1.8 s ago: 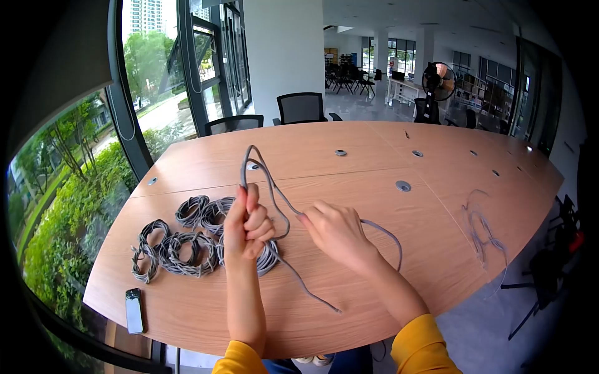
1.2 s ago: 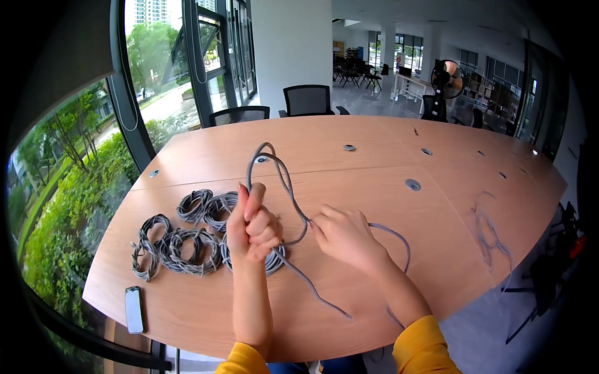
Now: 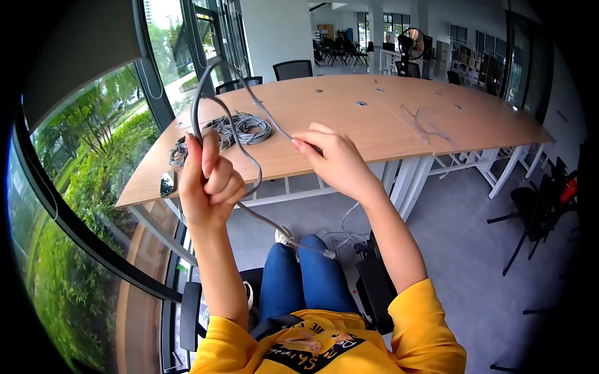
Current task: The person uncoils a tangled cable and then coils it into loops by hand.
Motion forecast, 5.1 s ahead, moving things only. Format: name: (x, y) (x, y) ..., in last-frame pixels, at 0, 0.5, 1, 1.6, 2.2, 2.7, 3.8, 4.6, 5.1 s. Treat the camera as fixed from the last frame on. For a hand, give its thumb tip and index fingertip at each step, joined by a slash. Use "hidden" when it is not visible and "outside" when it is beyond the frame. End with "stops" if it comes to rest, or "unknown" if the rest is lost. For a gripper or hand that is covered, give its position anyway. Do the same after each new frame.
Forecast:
long grey network cable: (234, 126) (248, 145) (255, 158) (184, 177) (286, 164) (209, 188) (219, 181) (253, 168) (261, 162)
left hand: (185, 137)/(204, 167) (201, 180)/(212, 210) (265, 160)/(275, 165) (152, 168)/(162, 176) (290, 186)/(289, 197) (172, 146)/(186, 157) (195, 161)/(202, 175) (267, 164)/(269, 181) (267, 166)/(271, 178)
right hand: (300, 144)/(300, 139) (294, 178)/(291, 174) (295, 183)/(292, 177) (318, 184)/(324, 192) (285, 150)/(284, 144) (286, 231)/(287, 228) (292, 230)/(287, 222) (275, 166)/(280, 176) (274, 176)/(273, 172)

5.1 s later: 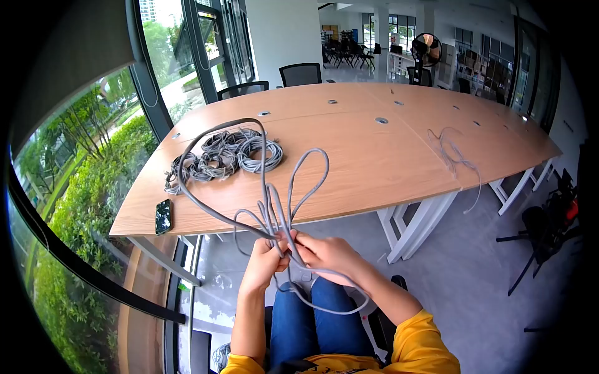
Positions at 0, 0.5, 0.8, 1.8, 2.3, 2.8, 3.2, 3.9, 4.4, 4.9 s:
long grey network cable: (279, 224) (178, 249) (240, 234) (239, 225) (163, 247) (279, 224) (309, 223) (326, 212) (289, 231) (302, 246)
left hand: (288, 232)/(292, 245) (164, 231)/(170, 247) (226, 232)/(227, 243) (234, 233)/(241, 238) (161, 241)/(168, 243) (287, 241)/(295, 248) (287, 239)/(302, 241) (337, 267)/(342, 269) (245, 231)/(255, 243) (264, 248)/(271, 261)
right hand: (298, 247)/(295, 238) (370, 206)/(370, 212) (368, 178)/(356, 203) (298, 276)/(292, 269) (374, 212)/(373, 225) (303, 240)/(301, 237) (322, 219)/(320, 228) (344, 152)/(342, 167) (330, 226)/(323, 231) (351, 218)/(343, 220)

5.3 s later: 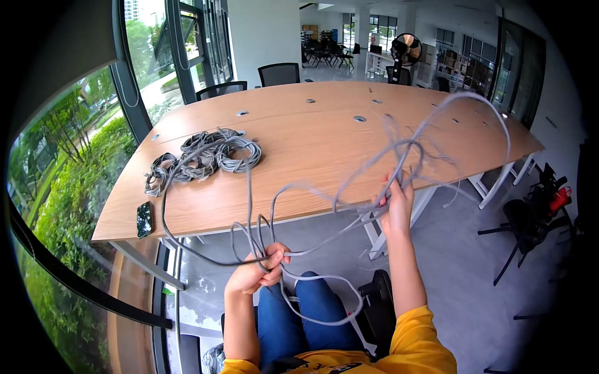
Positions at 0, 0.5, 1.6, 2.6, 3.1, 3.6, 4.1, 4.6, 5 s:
long grey network cable: (337, 210) (330, 195) (298, 111) (277, 158) (264, 172) (265, 253) (288, 272) (321, 325) (304, 307)
left hand: (276, 250)/(286, 258) (272, 229)/(289, 222) (267, 153)/(285, 149) (256, 177)/(268, 173) (269, 179)/(284, 176) (219, 244)/(243, 244) (239, 303)/(273, 317) (271, 362)/outside (230, 313)/(265, 343)
right hand: (389, 173)/(385, 174) (381, 132)/(376, 123) (360, 29)/(360, 20) (329, 139)/(333, 115) (290, 208)/(281, 189) (359, 209)/(353, 204) (337, 259)/(320, 236) (359, 286)/(334, 280) (348, 325)/(346, 309)

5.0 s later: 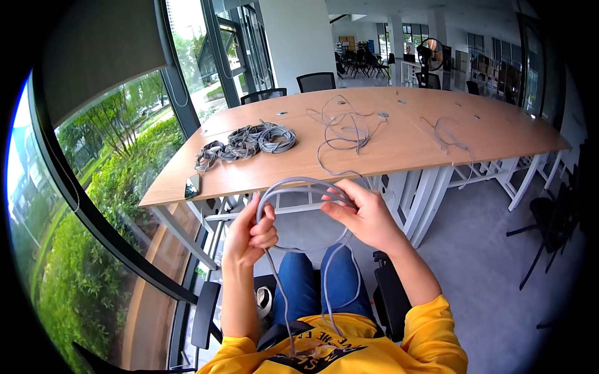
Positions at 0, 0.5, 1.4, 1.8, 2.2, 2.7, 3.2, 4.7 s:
long grey network cable: (299, 185) (297, 188) (299, 177) (293, 187) (295, 183) (301, 175) (304, 189) (292, 169)
left hand: (251, 195)/(269, 216) (253, 206)/(261, 234) (253, 201)/(269, 226) (244, 204)/(255, 231) (260, 213)/(272, 244) (269, 212)/(277, 240) (310, 221)/(310, 246) (251, 210)/(260, 240)
right hand: (329, 201)/(333, 200) (320, 190)/(331, 195) (329, 175)/(315, 167) (316, 190)/(315, 193) (312, 184)/(318, 188) (326, 175)/(320, 184) (321, 176)/(321, 184) (330, 183)/(330, 209)

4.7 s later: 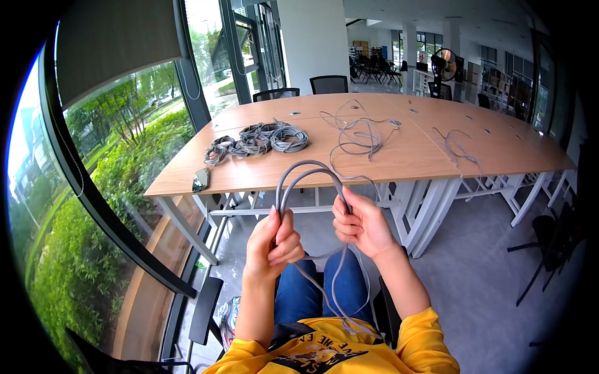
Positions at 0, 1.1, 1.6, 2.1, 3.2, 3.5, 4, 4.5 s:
long grey network cable: (314, 170) (331, 177) (311, 175) (297, 170) (278, 170) (249, 174) (306, 202) (313, 190)
left hand: (269, 208)/(276, 240) (313, 222)/(315, 250) (273, 209)/(308, 186) (249, 218)/(288, 198) (217, 201)/(244, 224) (244, 185)/(254, 212) (298, 198)/(302, 224) (280, 209)/(279, 238)
right hand: (349, 187)/(347, 213) (364, 180)/(359, 201) (340, 195)/(325, 210) (337, 209)/(333, 220) (328, 224)/(335, 219) (328, 236)/(333, 230) (316, 237)/(331, 226) (321, 197)/(339, 179)

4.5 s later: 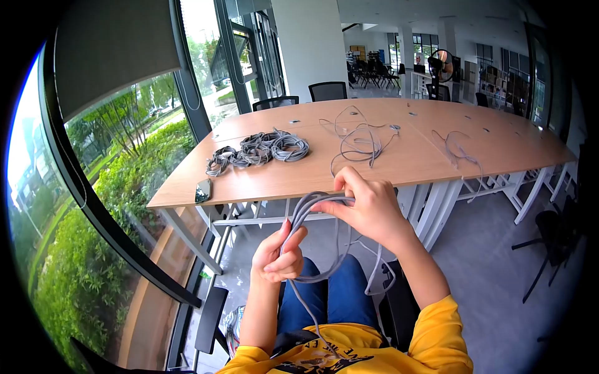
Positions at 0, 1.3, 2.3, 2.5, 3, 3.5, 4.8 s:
long grey network cable: (314, 201) (321, 204) (303, 193) (305, 197) (315, 210) (310, 208) (323, 221)
left hand: (282, 220)/(282, 249) (281, 220)/(295, 248) (267, 219)/(279, 237) (268, 221)/(281, 239) (275, 232)/(286, 256) (282, 232)/(293, 256) (292, 240)/(299, 266)
right hand: (322, 208)/(340, 188) (348, 194)/(337, 218) (335, 196)/(329, 223) (338, 200)/(330, 225) (354, 217)/(340, 244) (337, 227)/(325, 252) (359, 235)/(344, 258)

